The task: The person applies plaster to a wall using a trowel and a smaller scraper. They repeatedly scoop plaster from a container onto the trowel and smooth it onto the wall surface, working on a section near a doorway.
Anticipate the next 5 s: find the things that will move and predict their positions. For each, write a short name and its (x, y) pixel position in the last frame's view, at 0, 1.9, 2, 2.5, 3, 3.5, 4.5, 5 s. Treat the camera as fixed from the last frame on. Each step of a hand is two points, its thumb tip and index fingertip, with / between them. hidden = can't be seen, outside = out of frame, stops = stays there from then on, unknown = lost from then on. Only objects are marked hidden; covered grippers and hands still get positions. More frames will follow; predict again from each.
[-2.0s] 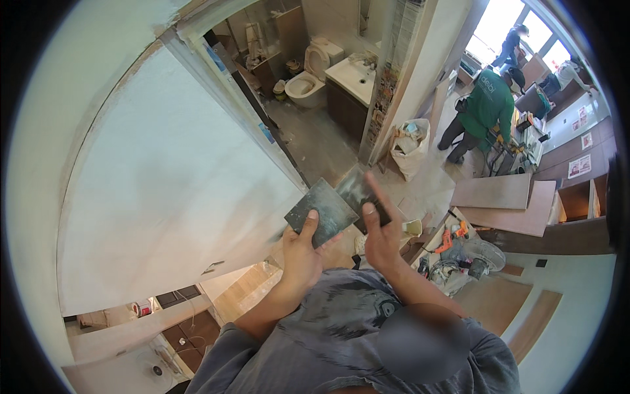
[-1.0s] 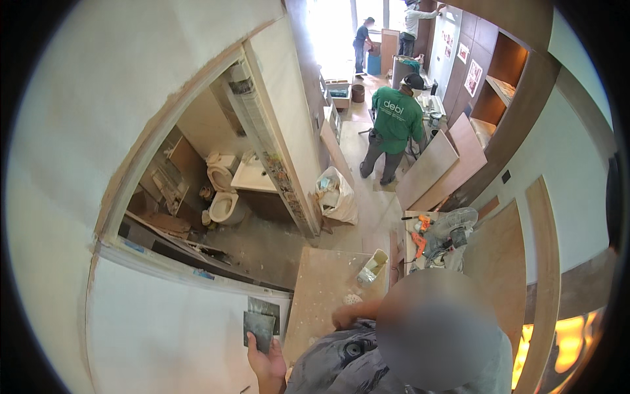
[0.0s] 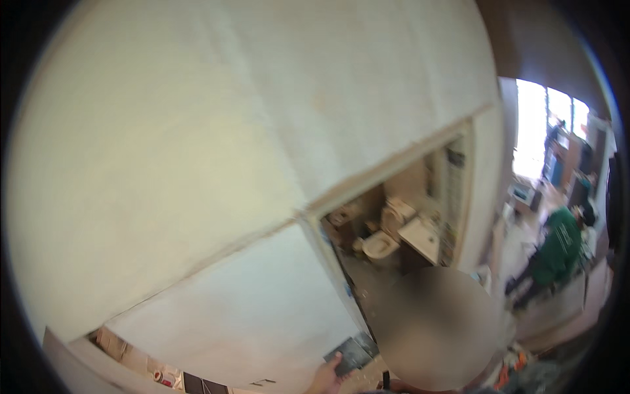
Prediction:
small square metal scraper: (346, 357) (384, 310) (383, 311) (391, 314) (402, 320) (403, 323) (405, 329) (408, 324)
wide metal scraper with dark grip: (366, 344) (412, 306) (410, 306) (416, 325) (432, 315) (430, 333) (427, 326) (427, 315)
left hand: (339, 357)/(344, 352) (387, 308)/(384, 297) (385, 310)/(383, 298) (393, 314)/(391, 301) (405, 320)/(400, 307) (406, 324)/(405, 310) (408, 330)/(410, 314) (411, 326)/(410, 309)
right hand: (379, 380)/(378, 376) (411, 314)/(406, 296) (407, 314)/(404, 298) (410, 323)/(407, 318) (424, 324)/(423, 315) (422, 336)/(423, 321) (419, 342)/(419, 330) (431, 332)/(432, 307)

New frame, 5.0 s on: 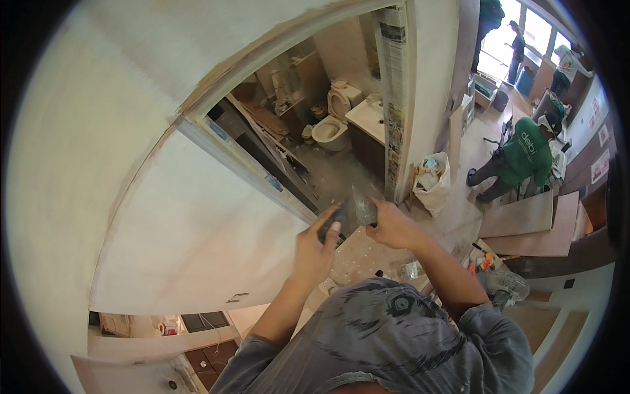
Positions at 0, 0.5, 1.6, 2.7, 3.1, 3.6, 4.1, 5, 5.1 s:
small square metal scraper: (333, 223) (318, 213) (315, 222) (310, 251) (324, 242) (337, 260) (326, 246) (330, 238) (331, 236)
wide metal scraper with dark grip: (362, 209) (360, 205) (354, 221) (343, 225) (382, 200) (382, 251) (368, 220) stops
left hand: (336, 225)/(334, 205) (319, 216)/(315, 206) (321, 239)/(319, 243) (325, 238)/(332, 253) (312, 224)/(324, 232) (332, 239)/(341, 247) (321, 244)/(318, 232) (325, 235)/(324, 220) (326, 233)/(325, 220)
right hand: (368, 230)/(368, 200) (364, 226)/(364, 203) (370, 241)/(358, 219) (360, 235)/(340, 212) (391, 201)/(386, 187) (386, 222)/(376, 216) (370, 229)/(372, 205) (360, 229)/(354, 212) (361, 227)/(353, 211)

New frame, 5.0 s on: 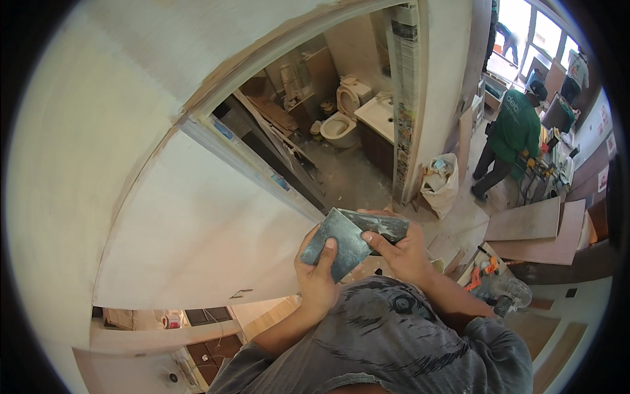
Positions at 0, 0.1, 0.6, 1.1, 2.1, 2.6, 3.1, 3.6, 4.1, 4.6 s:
small square metal scraper: (337, 243) (337, 241) (347, 235) (355, 242) (351, 238) (360, 248) (362, 254) (347, 247) (357, 252) (364, 245)
left hand: (331, 240)/(331, 225) (333, 239)/(332, 224) (346, 233)/(344, 217) (357, 239)/(357, 221) (348, 234)/(348, 217) (362, 246)/(362, 229) (364, 251)/(363, 233) (344, 243)/(346, 228) (361, 248)/(360, 230) (363, 251)/(360, 229)
right hand: (367, 235)/(362, 218) (369, 234)/(361, 217) (372, 228)/(376, 215) (375, 234)/(376, 226) (388, 241)/(389, 221) (383, 242)/(387, 216) (380, 242)/(384, 231) (373, 245)/(378, 222) (378, 252)/(378, 235) (384, 242)/(381, 220)

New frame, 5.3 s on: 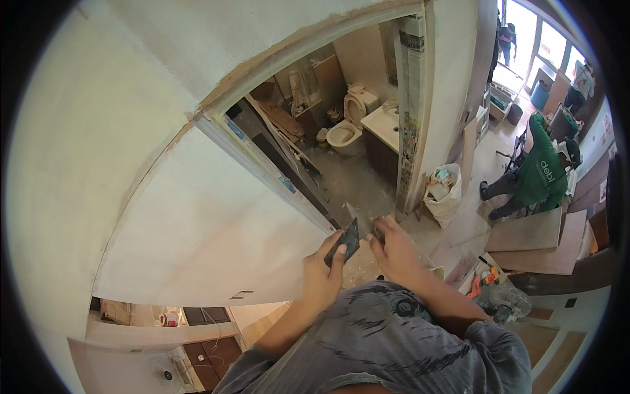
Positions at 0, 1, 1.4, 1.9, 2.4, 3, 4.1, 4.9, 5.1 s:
small square metal scraper: (344, 243) (335, 236) (310, 231) (343, 230) (323, 239) (286, 247) (353, 244) (382, 262) (394, 255)
wide metal scraper with dark grip: (368, 225) (369, 213) (382, 228) (401, 219) (385, 212) (334, 227) (428, 309) (413, 328) (418, 311)
left hand: (341, 244)/(338, 229) (329, 236)/(334, 235) (310, 225)/(305, 222) (330, 226)/(329, 224) (320, 237)/(320, 232) (283, 244)/(284, 237) (351, 242)/(356, 238) (384, 260)/(385, 259) (395, 254)/(396, 254)
right hand: (374, 237)/(375, 223) (370, 222)/(372, 225) (394, 223)/(390, 224) (408, 222)/(405, 210) (397, 219)/(395, 214) (328, 228)/(322, 215) (425, 320)/(442, 308) (421, 313)/(422, 314) (427, 301)/(434, 301)

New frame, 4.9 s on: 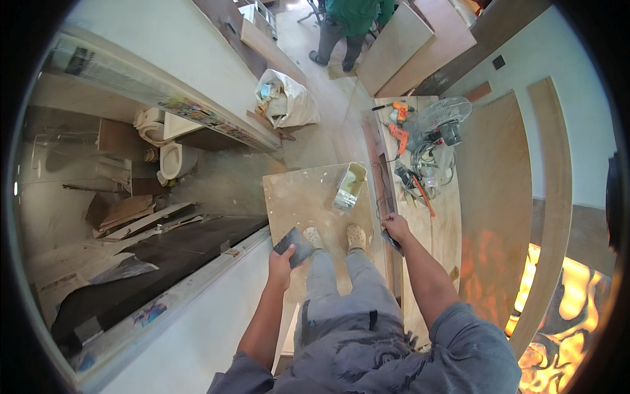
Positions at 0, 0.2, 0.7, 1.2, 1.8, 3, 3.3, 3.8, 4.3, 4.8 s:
small square metal scraper: (294, 247) (298, 221) (310, 219) (320, 209) (339, 192) (347, 194) (345, 194) (346, 196) stops
wide metal scraper with dark grip: (392, 240) (378, 220) (360, 209) (358, 207) (379, 223) (381, 247) (381, 246) (386, 246) (392, 246) (395, 244)
long flat mixing stick: (351, 183) (351, 183) (356, 187) (361, 185) (368, 190) (368, 207) (367, 206) (373, 205) stops
left hand: (293, 245)/(293, 240) (297, 219)/(298, 216) (309, 216)/(311, 215) (321, 207)/(320, 202) (333, 186)/(336, 184) (343, 186)/(344, 188) (340, 187)/(341, 190) (340, 186)/(345, 190) (342, 189)/(345, 193) (338, 190)/(342, 194)
right hand: (383, 223)/(385, 221) (374, 205)/(380, 196) (355, 191)/(358, 185) (359, 183)/(361, 185) (380, 196)/(379, 197) (384, 220)/(383, 217) (385, 219)/(383, 217) (393, 219)/(392, 217) (398, 223)/(396, 221) (400, 228)/(398, 225)

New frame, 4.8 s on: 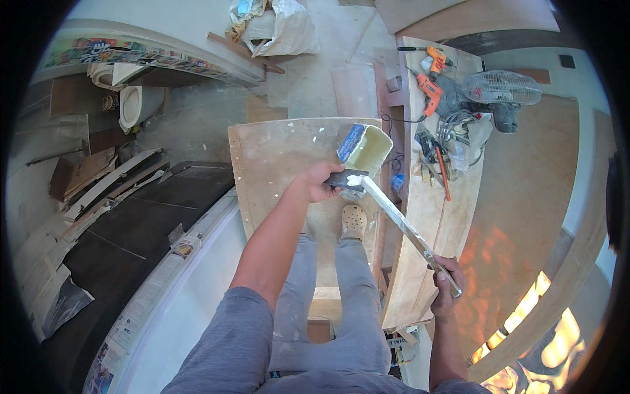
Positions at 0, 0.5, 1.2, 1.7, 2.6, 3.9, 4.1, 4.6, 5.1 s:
small square metal scraper: (346, 179) (353, 178) (316, 226) outside hidden hidden hidden hidden hidden
wide metal scraper with dark grip: (427, 297) (433, 296) (386, 225) outside hidden hidden hidden hidden hidden
long flat mixing stick: (411, 233) (421, 223) (368, 151) hidden hidden hidden hidden hidden hidden
left hand: (342, 164)/(347, 171) (345, 161)/(350, 167) (288, 205)/(312, 212) outside/(124, 384) unknown
right hand: (441, 274)/(436, 260) (454, 260)/(447, 247) (385, 192)/(383, 197) outside/(318, 376) unknown

